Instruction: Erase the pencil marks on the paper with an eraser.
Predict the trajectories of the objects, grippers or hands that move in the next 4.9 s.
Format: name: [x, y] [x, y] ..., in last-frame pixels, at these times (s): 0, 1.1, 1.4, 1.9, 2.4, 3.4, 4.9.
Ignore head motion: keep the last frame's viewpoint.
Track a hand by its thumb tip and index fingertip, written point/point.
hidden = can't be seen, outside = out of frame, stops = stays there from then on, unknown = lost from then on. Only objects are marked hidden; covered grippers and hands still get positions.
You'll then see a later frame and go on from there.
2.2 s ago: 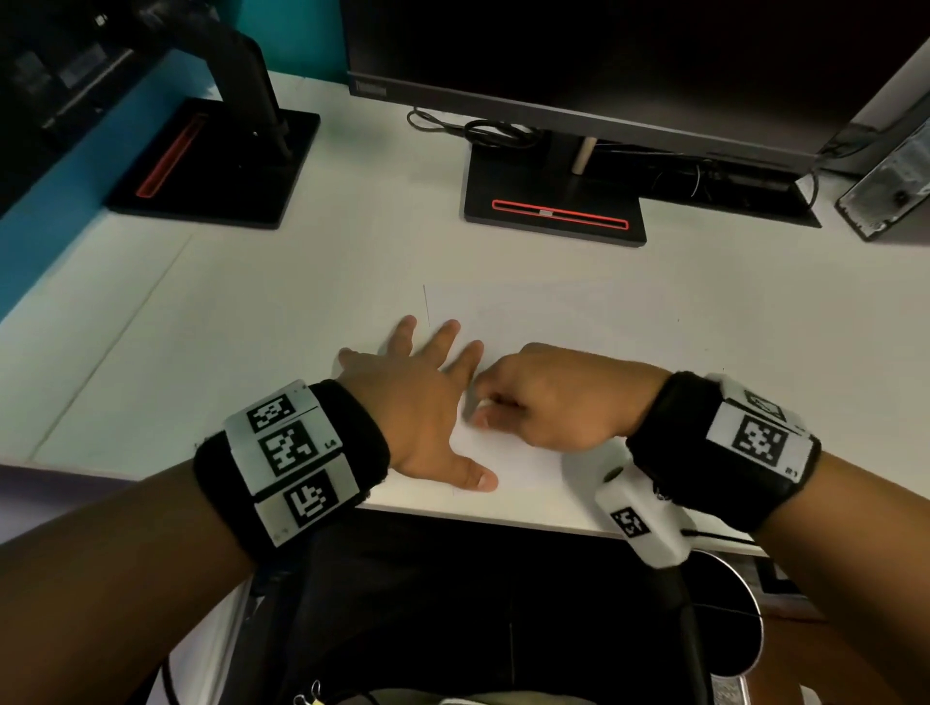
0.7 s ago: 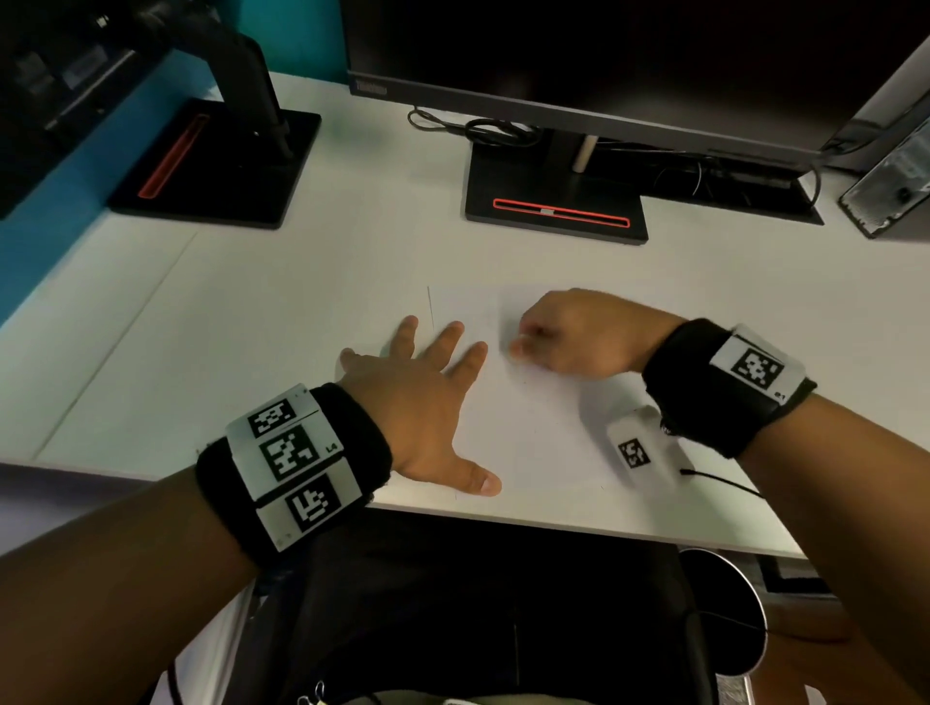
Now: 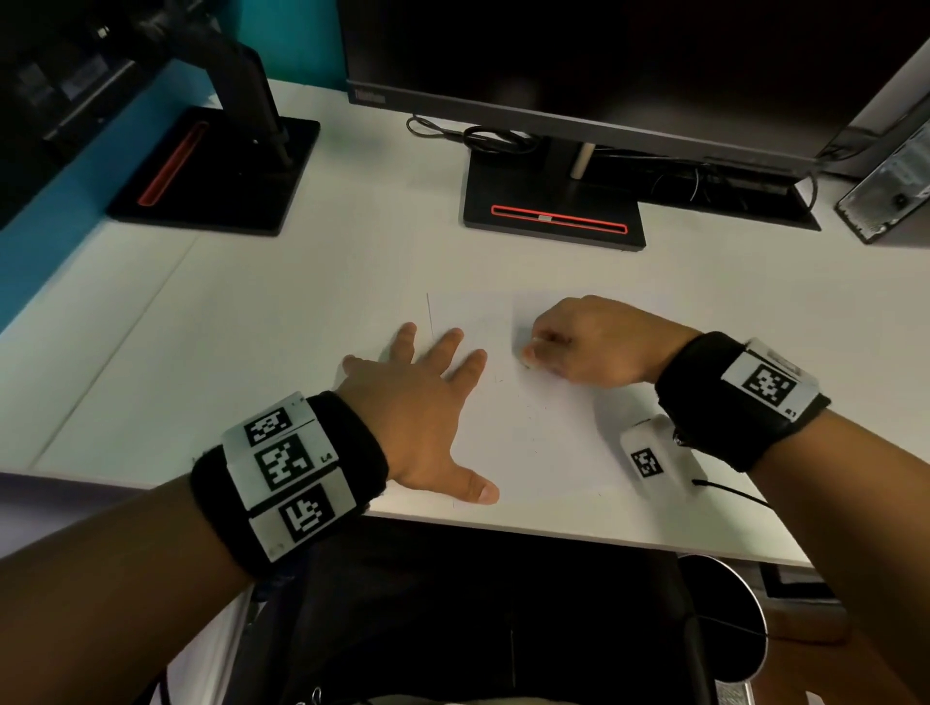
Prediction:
left hand: [492, 501]/[477, 353] [480, 444]/[464, 315] [480, 442]/[464, 315] [481, 441]/[467, 315] [482, 440]/[467, 316] [484, 437]/[449, 310] [482, 440]/[450, 312]
right hand: [521, 347]/[556, 369] [510, 347]/[543, 367] [502, 346]/[533, 365] [493, 361]/[528, 377] [466, 377]/[485, 395] [462, 352]/[498, 367] [472, 324]/[514, 342]

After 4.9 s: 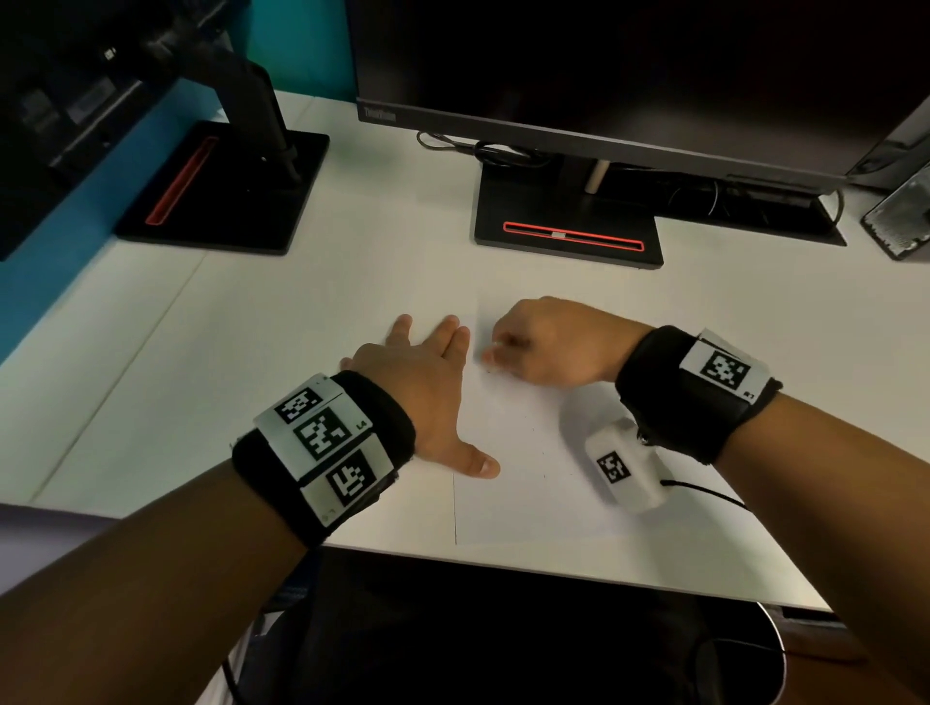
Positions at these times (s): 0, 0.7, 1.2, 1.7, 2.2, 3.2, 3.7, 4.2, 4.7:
left hand: [494, 473]/[461, 334] [495, 474]/[460, 333] [495, 474]/[461, 331] [522, 452]/[492, 325] [521, 456]/[488, 326] [519, 458]/[489, 326] [519, 459]/[488, 326] [519, 460]/[488, 327] [521, 459]/[475, 322]
right hand: [484, 348]/[527, 367] [519, 325]/[562, 348] [508, 358]/[546, 377] [520, 347]/[542, 371] [511, 342]/[543, 363] [541, 361]/[574, 376] [540, 332]/[578, 353] [502, 334]/[543, 356] [522, 312]/[560, 333]

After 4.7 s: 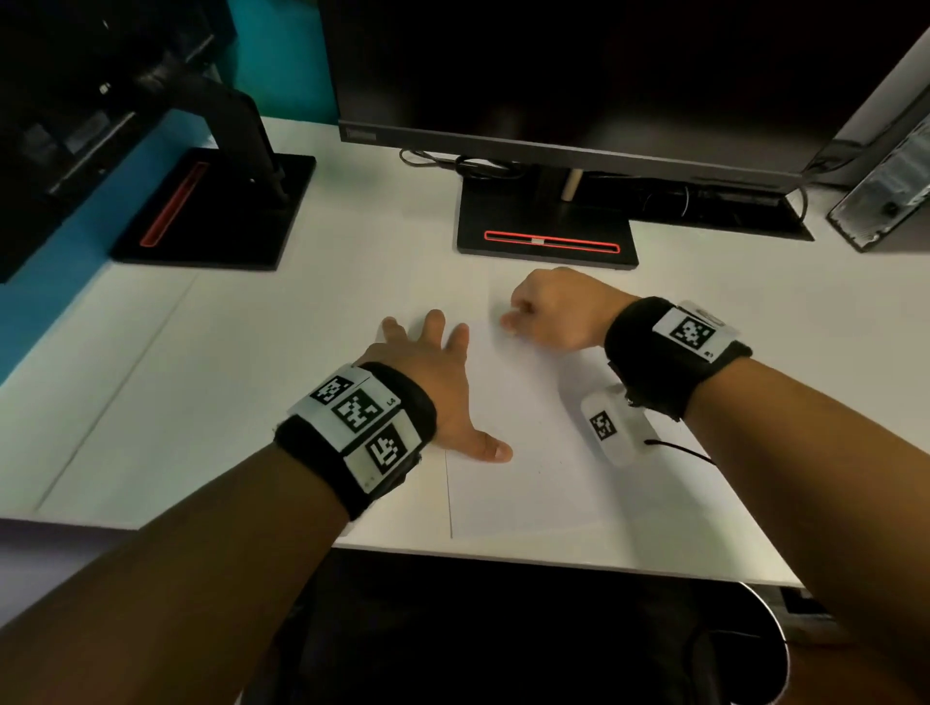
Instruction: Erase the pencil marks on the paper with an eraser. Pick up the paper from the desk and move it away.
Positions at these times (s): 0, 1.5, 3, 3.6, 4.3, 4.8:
white sheet of paper: [538, 419] [538, 419] [724, 231] [736, 200] [371, 260] [286, 351]
small white eraser: hidden [665, 373] [876, 252] [910, 213] [408, 274] [327, 324]
left hand: [507, 454]/[459, 326] [482, 352]/[469, 315] [587, 138]/[589, 100] [570, 119]/[561, 85] [234, 259]/[225, 240] [153, 381]/[102, 335]
right hand: [504, 315]/[541, 333] [664, 364]/[672, 391] [888, 248]/[865, 243] [922, 208]/[892, 208] [394, 273]/[410, 272] [345, 280]/[352, 276]

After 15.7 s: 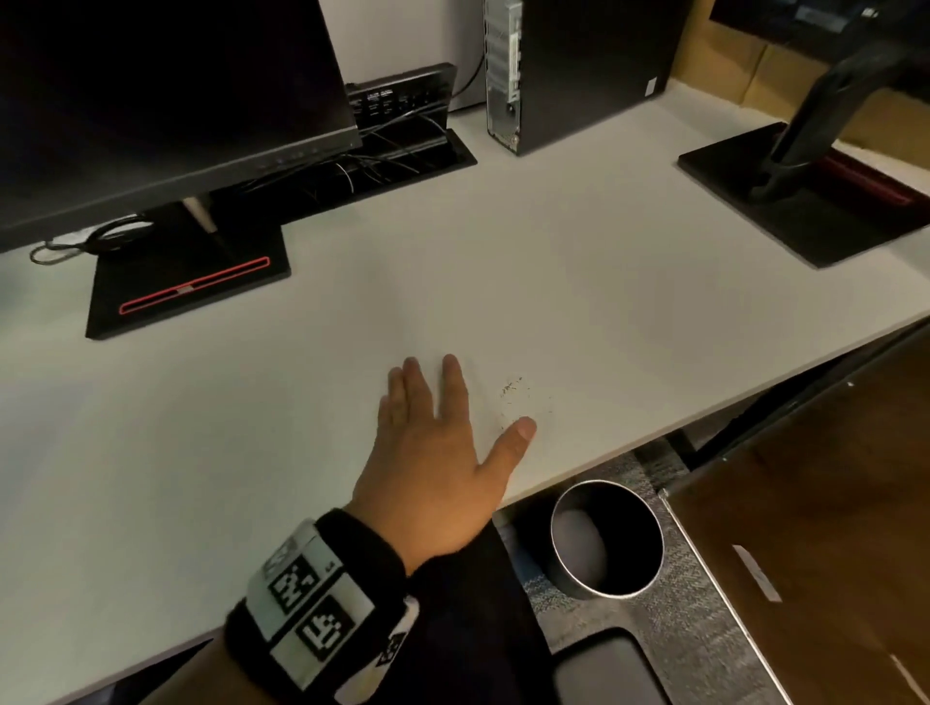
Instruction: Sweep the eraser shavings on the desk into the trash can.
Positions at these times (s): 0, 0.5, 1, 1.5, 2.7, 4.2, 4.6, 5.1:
dark eraser shavings: hidden [514, 407] hidden hidden [539, 415] stops

